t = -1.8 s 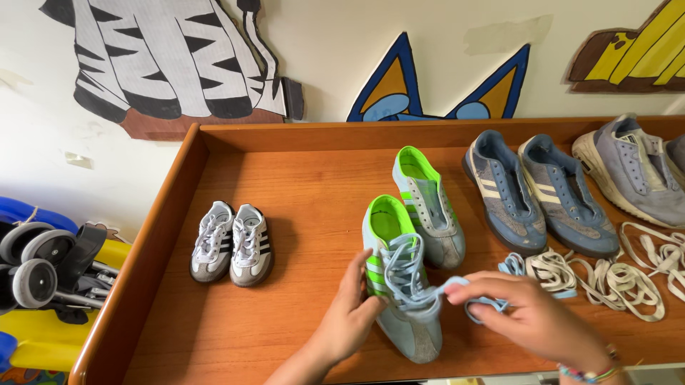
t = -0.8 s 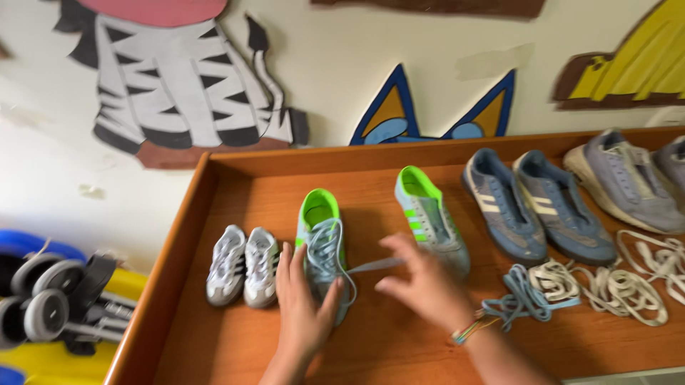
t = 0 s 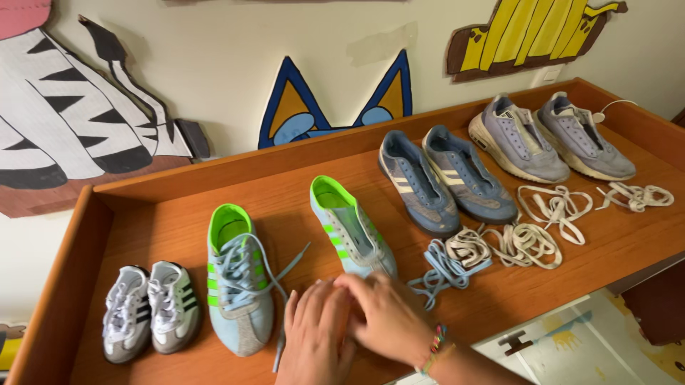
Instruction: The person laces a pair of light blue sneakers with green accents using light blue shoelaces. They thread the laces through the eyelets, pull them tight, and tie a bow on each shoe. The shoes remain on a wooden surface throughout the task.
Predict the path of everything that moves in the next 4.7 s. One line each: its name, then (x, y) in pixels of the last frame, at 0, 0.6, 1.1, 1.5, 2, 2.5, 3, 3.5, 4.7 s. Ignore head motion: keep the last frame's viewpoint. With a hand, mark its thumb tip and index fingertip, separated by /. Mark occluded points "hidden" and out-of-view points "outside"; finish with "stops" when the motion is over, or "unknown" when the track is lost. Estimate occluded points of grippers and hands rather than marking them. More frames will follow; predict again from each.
light blue sneaker with green stripes: (354, 233) (379, 251) (386, 254) stops
light blue shoelace: (444, 271) (452, 292) (447, 304) (476, 271) (437, 281) (392, 266) (414, 309) (403, 259) (433, 297)
left hand: (352, 333)/(347, 288) (384, 327)/(388, 275) (441, 315)/(432, 279) (416, 322)/(411, 318) (185, 320)/(191, 310) (270, 280)/(271, 269) (419, 326)/(400, 304) (321, 299)/(328, 292) (425, 288)/(442, 253)
right hand: (357, 305)/(347, 275) (456, 284)/(452, 275) (443, 300)/(439, 287) (427, 328)/(427, 314) (463, 248)/(454, 256) (456, 244)/(457, 241) (422, 317)/(425, 300) (475, 204)/(464, 212) (435, 280)/(418, 255)

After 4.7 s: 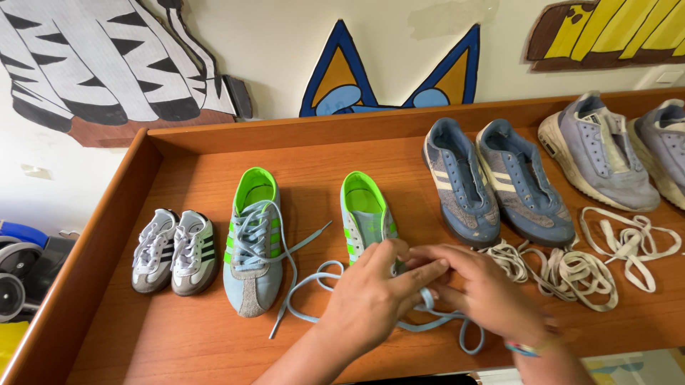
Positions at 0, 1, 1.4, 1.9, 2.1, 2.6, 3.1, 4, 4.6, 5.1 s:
light blue sneaker with green stripes: (369, 227) (369, 227) (369, 227) (371, 249) (368, 250) (372, 251) (374, 250) (371, 243) stops
light blue shoelace: (422, 306) (392, 322) (408, 321) (407, 323) (405, 323) stops
left hand: (412, 293)/(437, 262) (354, 290)/(351, 278) (358, 293)/(357, 283) (358, 300)/(362, 293) (359, 301)/(361, 295) (363, 296)/(367, 284) (364, 288)/(364, 281) (365, 312)/(364, 295) (376, 284)/(364, 271) (374, 284)/(357, 258)
right hand: (435, 289)/(422, 258) (400, 284)/(396, 276) (402, 282)/(390, 275) (395, 270)/(390, 263) (376, 266)/(394, 253) (386, 278)/(399, 263) (377, 249)/(382, 248) (380, 280)/(379, 271) (376, 279)/(368, 265) (373, 271)/(371, 264)

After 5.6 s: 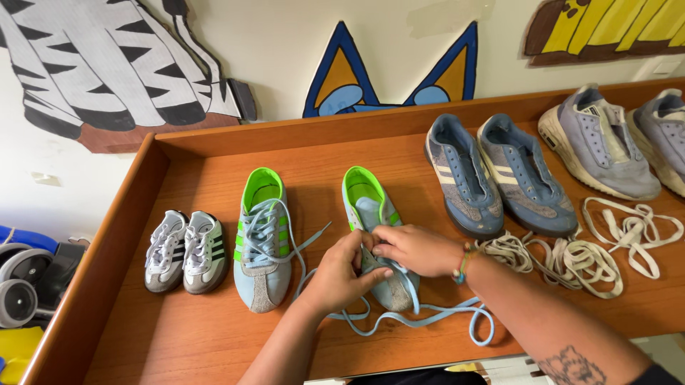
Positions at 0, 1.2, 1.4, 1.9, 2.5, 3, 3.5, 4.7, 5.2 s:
light blue shoelace: (413, 314) (415, 314) (415, 316) (413, 310) (406, 315) (411, 278) (410, 257) (415, 280) (420, 198)
left hand: (388, 276)/(368, 254) (393, 279)/(398, 271) (392, 281)/(399, 272) (393, 279)/(393, 262) (396, 261)/(383, 246) (406, 278)/(386, 232) (397, 260)/(385, 259) (399, 278)/(369, 193) (391, 289)/(383, 234)
right hand: (373, 251)/(377, 250) (419, 295)/(412, 283) (415, 294)/(407, 283) (401, 267)/(414, 264) (393, 249)/(387, 244) (406, 198)/(403, 193) (465, 157)/(454, 151) (381, 240)/(388, 257) (521, 68)/(501, 115)

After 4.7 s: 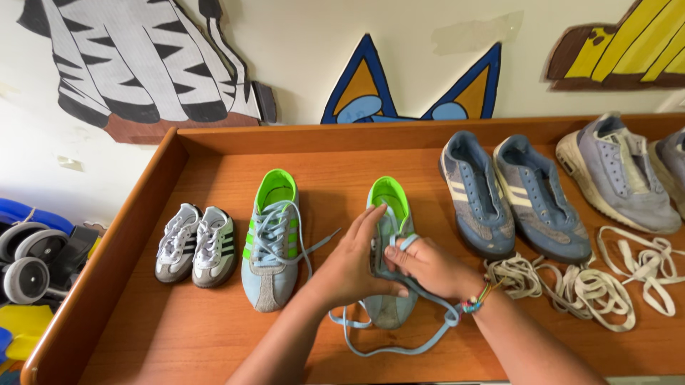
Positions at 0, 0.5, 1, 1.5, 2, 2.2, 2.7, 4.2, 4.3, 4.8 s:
light blue sneaker with green stripes: (391, 248) (390, 254) (383, 263) (383, 257) stops
light blue shoelace: (420, 294) (431, 212) (403, 270) (409, 261) (401, 246) (398, 249) (404, 256) (424, 228) (423, 233) (408, 225)
left hand: (404, 291)/(381, 203) (395, 301)/(391, 245) (417, 226)/(415, 233) (393, 307)/(393, 240) (393, 302)/(369, 247) (384, 298)/(359, 254) (388, 300)/(384, 239) (413, 245)/(424, 234) (412, 240)/(419, 229) (415, 234)/(406, 228)
right hand: (388, 251)/(394, 269) (541, 93)/(518, 137) (420, 232)/(422, 236) (384, 263)/(391, 281) (432, 213)/(423, 244) (423, 220)/(413, 249) (422, 219)/(411, 246) (457, 189)/(441, 175) (433, 215)/(418, 204) (395, 251)/(410, 214)

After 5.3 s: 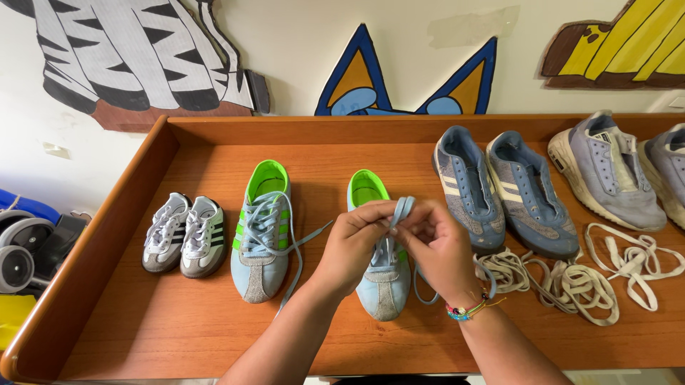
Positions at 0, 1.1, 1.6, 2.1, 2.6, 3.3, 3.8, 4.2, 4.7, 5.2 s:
light blue shoelace: (400, 217) (398, 256) (403, 273) (393, 268) (392, 267) (391, 270) (391, 272) (393, 274) (394, 276) (383, 264)
left hand: (390, 221)/(406, 208) (257, 166)/(257, 146) (307, 264)/(294, 254) (307, 250)/(313, 253) (306, 254)/(319, 247) (338, 269)/(340, 266) (346, 261)/(352, 255) (353, 269)/(353, 266) (353, 268)/(356, 262) (361, 272)/(359, 269)
right hand: (395, 232)/(404, 218) (560, 162)/(527, 181) (463, 253)/(469, 244) (415, 214)/(411, 212) (409, 234)/(410, 230) (385, 259)/(390, 248) (397, 259)/(384, 252) (394, 266)/(384, 247) (388, 260)/(401, 257) (376, 251)/(379, 247)

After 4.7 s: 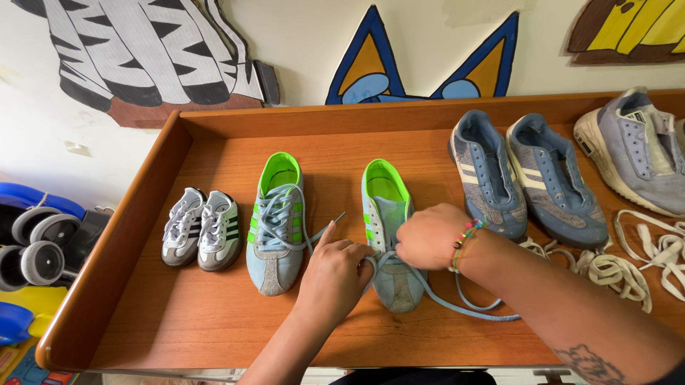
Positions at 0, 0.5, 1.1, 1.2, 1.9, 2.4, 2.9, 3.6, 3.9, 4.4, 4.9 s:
light blue sneaker with green stripes: (392, 236) (386, 233) (401, 229) (400, 229) (393, 240) (393, 239) (393, 242) (402, 239) (400, 243) stops
light blue shoelace: (410, 269) (398, 258) (416, 260) (416, 259) (417, 288) (409, 258) (409, 253) (413, 251) (425, 205) (401, 258) (413, 253)
left hand: (367, 262)/(370, 255) (376, 265)/(373, 262) (385, 258)/(383, 254) (387, 258)/(384, 242) (408, 290)/(388, 221) (407, 290)/(387, 222) (416, 238)/(405, 253) (413, 284)/(401, 219) (411, 288)/(400, 223) (416, 206)/(415, 220) (416, 296)/(398, 213)
right hand: (404, 253)/(418, 250) (391, 244)/(394, 241) (410, 251)/(403, 248) (407, 250)/(404, 246) (390, 255)/(391, 251) (428, 187)/(421, 183) (428, 188)/(425, 170) (389, 236)/(397, 252) (478, 127)/(451, 145) (404, 237)/(399, 249) (405, 208)/(408, 227)

